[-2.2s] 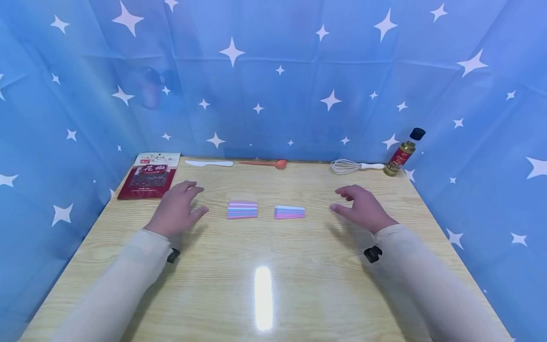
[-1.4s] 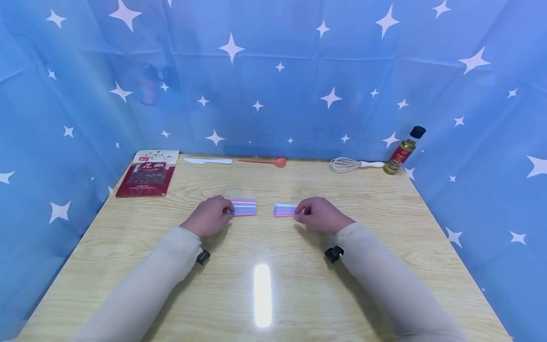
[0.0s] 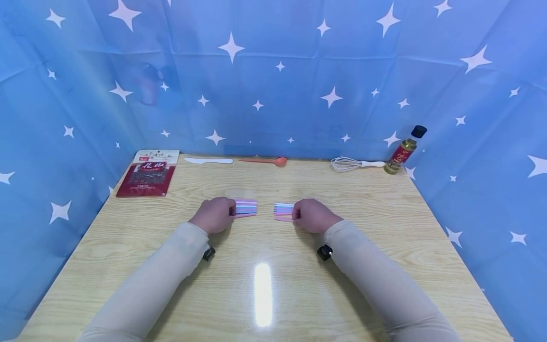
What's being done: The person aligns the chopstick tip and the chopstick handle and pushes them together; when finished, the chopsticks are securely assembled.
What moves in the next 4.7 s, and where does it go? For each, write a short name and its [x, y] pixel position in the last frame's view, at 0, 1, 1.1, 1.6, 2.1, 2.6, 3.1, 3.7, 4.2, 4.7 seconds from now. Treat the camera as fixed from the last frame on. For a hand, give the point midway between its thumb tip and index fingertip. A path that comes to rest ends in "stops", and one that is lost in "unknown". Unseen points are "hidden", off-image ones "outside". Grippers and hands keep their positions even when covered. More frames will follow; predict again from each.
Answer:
pink chopstick handle: [241, 217] [254, 209] [255, 208] [259, 209] [258, 209] [258, 211] stops
pink chopstick tip: [289, 221] [288, 206] [288, 207] [287, 207] [287, 208] [287, 209] [287, 209] [286, 209] [286, 209] [286, 213]
left hand: [239, 217] [252, 211] [254, 210] [256, 212] stops
right hand: [303, 222] [298, 209] [299, 208] [301, 207] [300, 208] [301, 209] [300, 209] [299, 210] stops

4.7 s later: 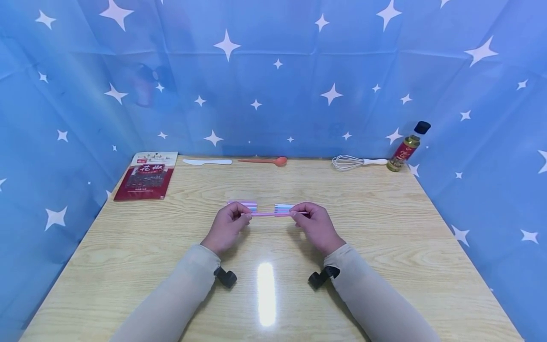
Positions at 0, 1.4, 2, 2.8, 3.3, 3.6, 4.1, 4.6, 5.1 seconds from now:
pink chopstick handle: [259, 215] [237, 197] [207, 194] [208, 198] [203, 201] stops
pink chopstick tip: [286, 215] [266, 190] [231, 185] stops
left hand: [257, 216] [232, 201] [203, 197] [211, 199] [240, 214] [239, 213] [238, 213] [238, 215] [235, 216]
right hand: [298, 214] [304, 205] [306, 205] [306, 206] [303, 217] stops

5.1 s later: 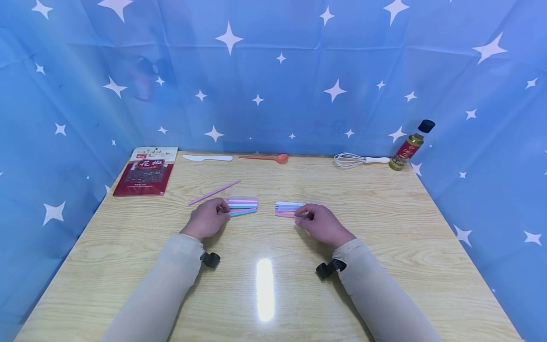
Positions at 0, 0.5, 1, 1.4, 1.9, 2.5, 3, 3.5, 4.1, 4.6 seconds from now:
pink chopstick handle: [243, 211] [243, 212] [243, 212] [250, 208] [253, 207] [253, 208] [256, 210] [257, 210] [222, 190] [203, 187]
pink chopstick tip: [289, 216] [289, 218] [288, 218] [286, 206] [285, 207] [285, 209] [286, 211] [286, 210] [250, 184] [228, 178]
left hand: [235, 213] [236, 215] [236, 212] [243, 209] [245, 209] [246, 208] [248, 210] [248, 209] [215, 192] [195, 192]
right hand: [303, 219] [308, 223] [308, 219] [303, 211] [303, 211] [303, 210] [302, 211] [302, 212] [307, 205] [305, 208]

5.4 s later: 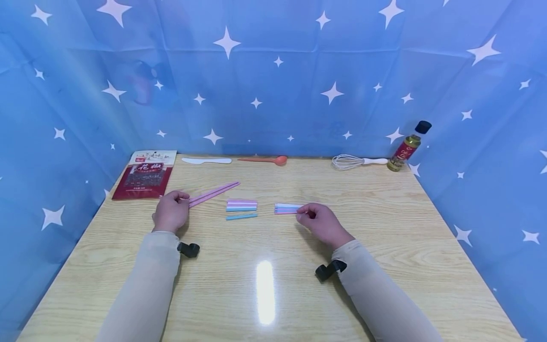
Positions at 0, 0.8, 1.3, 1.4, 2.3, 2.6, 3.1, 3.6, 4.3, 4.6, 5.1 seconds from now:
blue chopstick handle: [242, 217] [242, 217] [242, 218] [242, 218] [250, 210] [252, 210] [253, 211] [253, 211] [252, 213] [253, 213] [248, 211]
left hand: [194, 197] [238, 217] [236, 221] [235, 222] [242, 213] [244, 213] [244, 213] [244, 212] [245, 212] [246, 214] [240, 210]

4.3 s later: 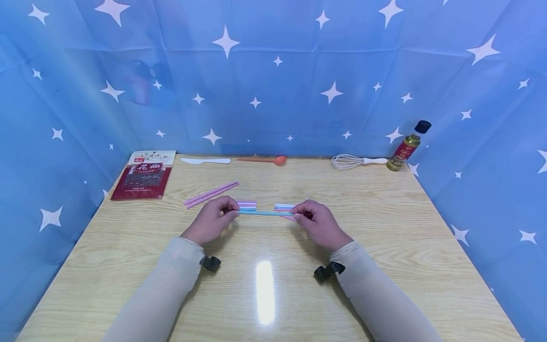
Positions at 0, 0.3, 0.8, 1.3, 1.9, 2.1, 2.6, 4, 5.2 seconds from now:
blue chopstick handle: [252, 213] [253, 214] [247, 211] [215, 197] [203, 201] [204, 201] hidden [202, 203] [202, 203]
blue chopstick tip: [281, 215] [281, 214] [277, 211] [242, 190] [229, 189] stops
blue chopstick handle: [241, 210] [241, 210] [241, 210] [241, 210] [241, 210] [241, 210] [241, 210] [239, 222] [254, 215]
left hand: [245, 212] [245, 214] [240, 210] [208, 199] [196, 208] [196, 208] [229, 207] [234, 223] [247, 216]
right hand: [300, 215] [299, 215] [301, 211] [305, 207] [307, 210] [307, 212] [302, 216] [310, 222] [299, 219]

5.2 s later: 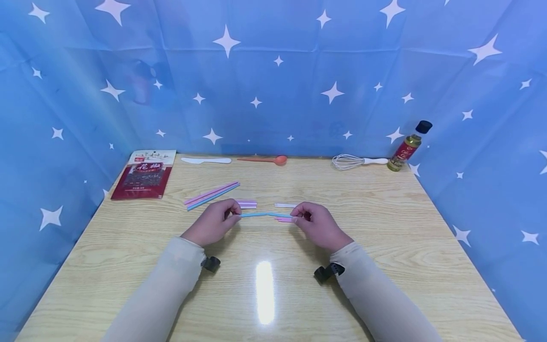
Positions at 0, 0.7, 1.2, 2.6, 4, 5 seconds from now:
blue chopstick handle: [254, 215] [255, 217] [221, 199] [204, 204] stops
blue chopstick tip: [282, 215] [282, 217] [247, 191] [231, 192] stops
left hand: [247, 216] [248, 216] [214, 202] [238, 211] stops

